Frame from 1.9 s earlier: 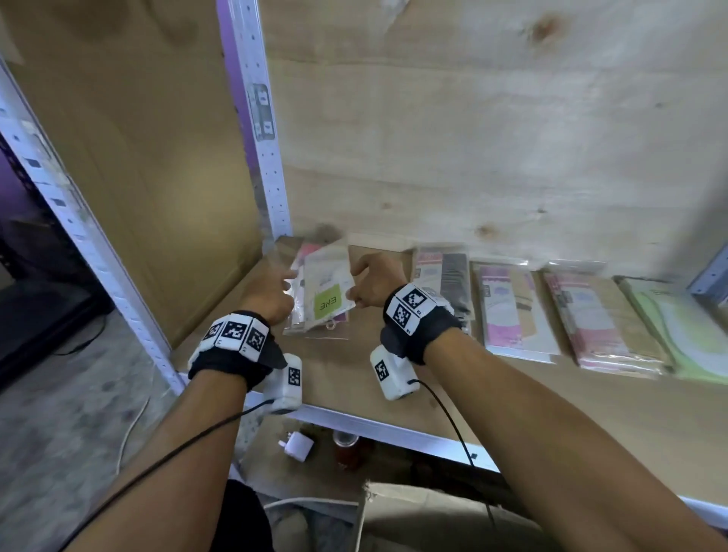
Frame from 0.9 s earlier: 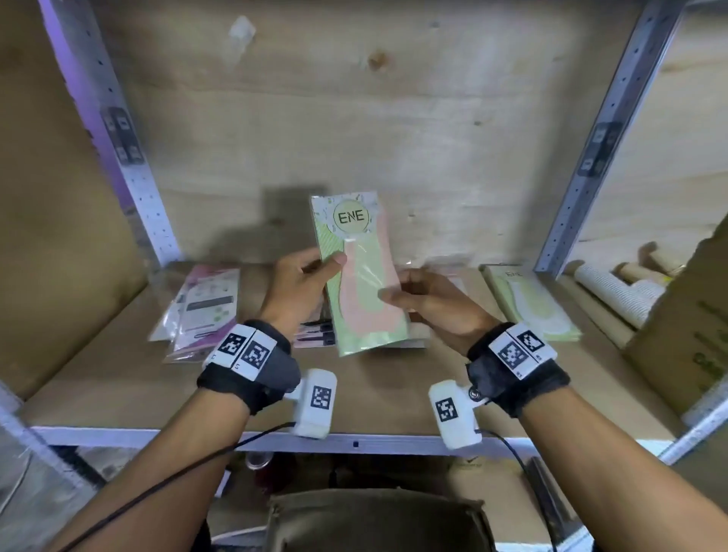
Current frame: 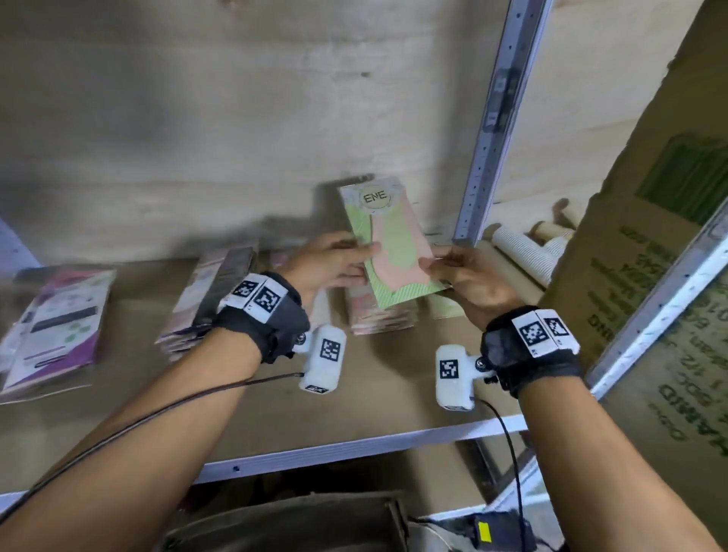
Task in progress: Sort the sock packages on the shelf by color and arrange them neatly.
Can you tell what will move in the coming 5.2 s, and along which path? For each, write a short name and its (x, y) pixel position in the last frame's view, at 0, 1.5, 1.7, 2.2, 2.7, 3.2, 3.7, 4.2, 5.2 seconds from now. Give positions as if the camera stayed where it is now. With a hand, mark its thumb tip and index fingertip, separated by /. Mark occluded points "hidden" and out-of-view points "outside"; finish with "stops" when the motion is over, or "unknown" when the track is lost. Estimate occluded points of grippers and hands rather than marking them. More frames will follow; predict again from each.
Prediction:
green sock package: (391, 241) (446, 273) (427, 276) stops
purple and white sock package: (60, 324) (60, 324) (60, 324) (60, 324) (59, 326) (62, 262) (230, 259) (269, 307) (269, 309)
left hand: (379, 247)/(373, 245) (426, 239)/(397, 236) (312, 234)/(300, 245) outside outside outside (202, 275)/(202, 293) (190, 237)/(198, 253) (176, 245)/(185, 264)
right hand: (423, 264)/(422, 261) (464, 257)/(465, 250) (392, 254)/(387, 251) (110, 320)/(105, 319) (65, 345)/(71, 323) (91, 228)/(81, 254) (248, 295)/(265, 295) (298, 311)/(286, 305) (313, 310)/(309, 306)

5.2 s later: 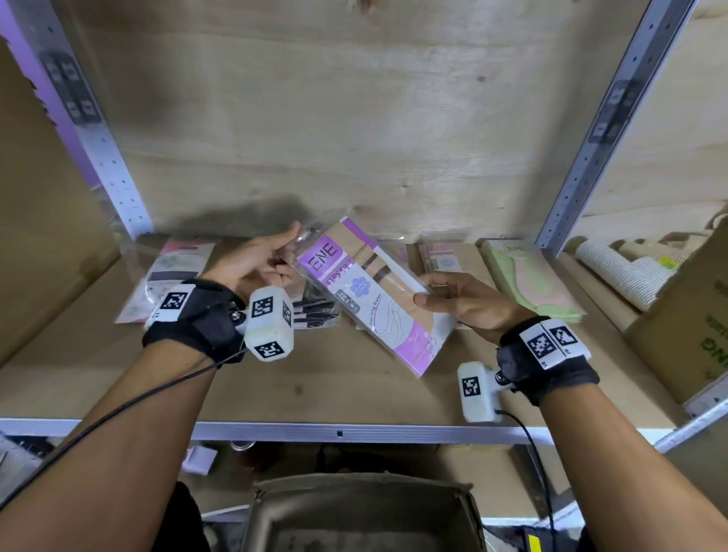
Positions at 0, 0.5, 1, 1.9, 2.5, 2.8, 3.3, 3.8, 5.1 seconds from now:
purple and white sock package: (373, 294) (392, 260) (387, 257) (375, 287) stops
pink and beige sock package: (167, 277) (167, 277) (167, 277) (167, 277) (167, 277) (165, 281) (191, 278) (264, 237) (382, 333)
left hand: (300, 226)/(305, 244) (343, 234)/(339, 248) (374, 282)/(364, 269) (359, 248)/(343, 245) (150, 285)/(137, 288) (148, 302)/(138, 297) (150, 243)/(158, 267) (250, 208)/(246, 200) (316, 239)/(308, 276)
right hand: (416, 299)/(408, 295) (425, 270)/(419, 268) (404, 280)/(415, 267) (407, 271)/(414, 259) (232, 275)/(228, 275) (185, 302)/(178, 293) (209, 289)/(208, 285) (306, 300)/(304, 256) (432, 344)/(421, 333)

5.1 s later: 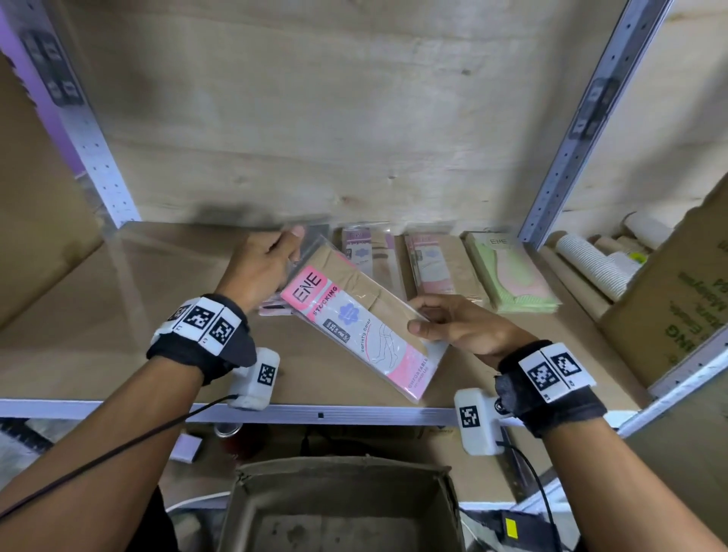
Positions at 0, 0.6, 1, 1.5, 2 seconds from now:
pink and beige sock package: (364, 319) (356, 311) (389, 260) (418, 233) (447, 259)
left hand: (300, 225)/(292, 261) (285, 214)/(294, 247) (368, 271)/(367, 282) (396, 254)/(400, 254) (426, 272)/(416, 270)
right hand: (413, 329)/(402, 319) (404, 319)/(393, 314) (417, 291)/(414, 282) (445, 256)/(453, 260) (471, 278)/(479, 269)

